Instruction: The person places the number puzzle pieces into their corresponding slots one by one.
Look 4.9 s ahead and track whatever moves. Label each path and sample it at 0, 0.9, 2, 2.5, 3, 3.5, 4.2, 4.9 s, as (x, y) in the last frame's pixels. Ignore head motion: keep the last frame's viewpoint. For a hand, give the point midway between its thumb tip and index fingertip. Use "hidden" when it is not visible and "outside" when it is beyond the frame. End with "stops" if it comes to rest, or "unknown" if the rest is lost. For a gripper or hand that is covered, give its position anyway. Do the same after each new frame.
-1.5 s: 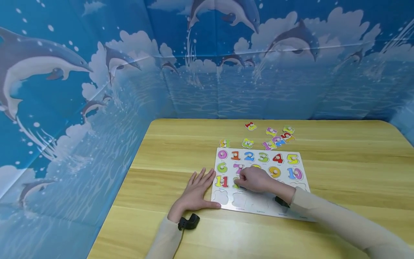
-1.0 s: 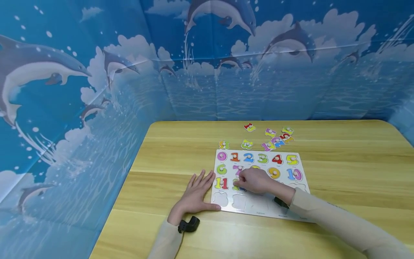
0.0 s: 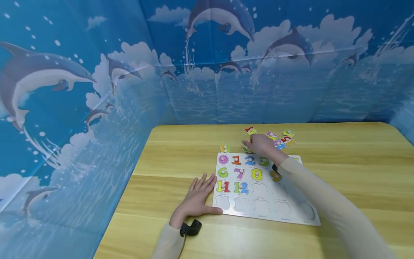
yellow and green number 13 piece: (246, 149) (246, 148) (263, 185) (260, 188) stops
right hand: (254, 146) (254, 147) (269, 182) (265, 188) (264, 188) (264, 189) (268, 160) (276, 149)

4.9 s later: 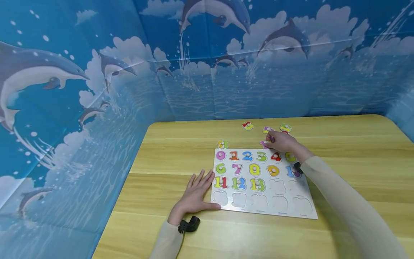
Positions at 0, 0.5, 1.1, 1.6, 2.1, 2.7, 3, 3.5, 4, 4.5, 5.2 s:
pink and yellow number 14 piece: (266, 144) (267, 145) (278, 178) (274, 182) stops
right hand: (273, 144) (276, 145) (287, 178) (283, 183) (283, 184) (283, 183) (282, 183) (275, 173) (282, 141) (289, 132) (298, 140)

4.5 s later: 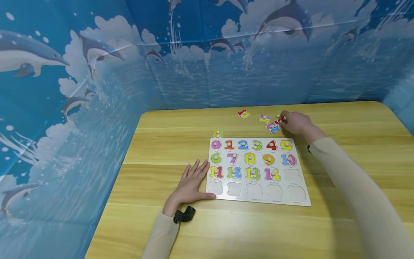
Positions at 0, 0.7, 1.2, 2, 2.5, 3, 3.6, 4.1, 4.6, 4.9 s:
orange and red number 15 piece: (279, 122) (286, 127) (294, 158) (292, 175) (290, 176) (290, 176) hidden hidden hidden hidden
right hand: (286, 123) (296, 131) (306, 158) (300, 177) (300, 177) (300, 177) (246, 146) (223, 135) (224, 134) (228, 127)

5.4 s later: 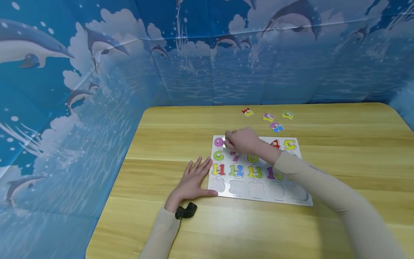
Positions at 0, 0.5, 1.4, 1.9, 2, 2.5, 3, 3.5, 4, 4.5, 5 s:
green and orange number 16 piece: (226, 142) (221, 181) (216, 185) (215, 184) (215, 184) (214, 184) (215, 185) (218, 186) stops
yellow and pink number 17 piece: (268, 117) (268, 117) (268, 117) (268, 117) (268, 117) (268, 117) (268, 117) (267, 117) (265, 117) (263, 116) (241, 162)
right hand: (235, 142) (228, 180) (224, 187) (223, 186) (223, 186) (223, 186) (223, 187) (256, 124) (274, 117) (272, 116) (251, 163)

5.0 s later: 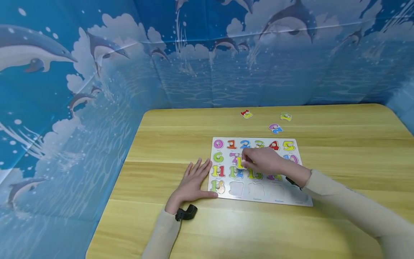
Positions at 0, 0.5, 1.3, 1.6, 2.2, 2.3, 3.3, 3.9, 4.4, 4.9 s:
yellow and pink number 17 piece: (241, 163) (237, 185) (235, 189) stops
red and yellow number 18 piece: (246, 114) (246, 114) (246, 114) (246, 114) (246, 114) (246, 114) (246, 114) (245, 114) (244, 115) (249, 126)
right hand: (250, 163) (245, 185) (243, 189) (243, 189) (244, 159) (247, 142) (256, 118) (255, 113) (253, 115) (257, 126)

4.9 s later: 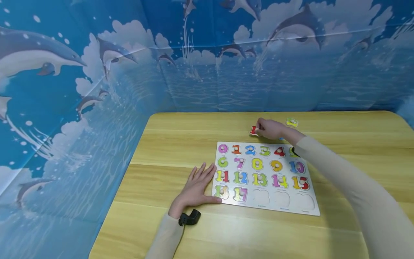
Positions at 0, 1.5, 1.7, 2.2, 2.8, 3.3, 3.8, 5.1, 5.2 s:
red and yellow number 18 piece: (255, 131) (261, 197) stops
yellow and green number 19 piece: (292, 123) (292, 123) (292, 123) (292, 123) (292, 123) (292, 122) (293, 122) (284, 196) (283, 196)
right hand: (263, 131) (269, 198) (269, 198) (271, 194) (296, 127) (299, 122) (303, 123) (293, 198) (292, 198)

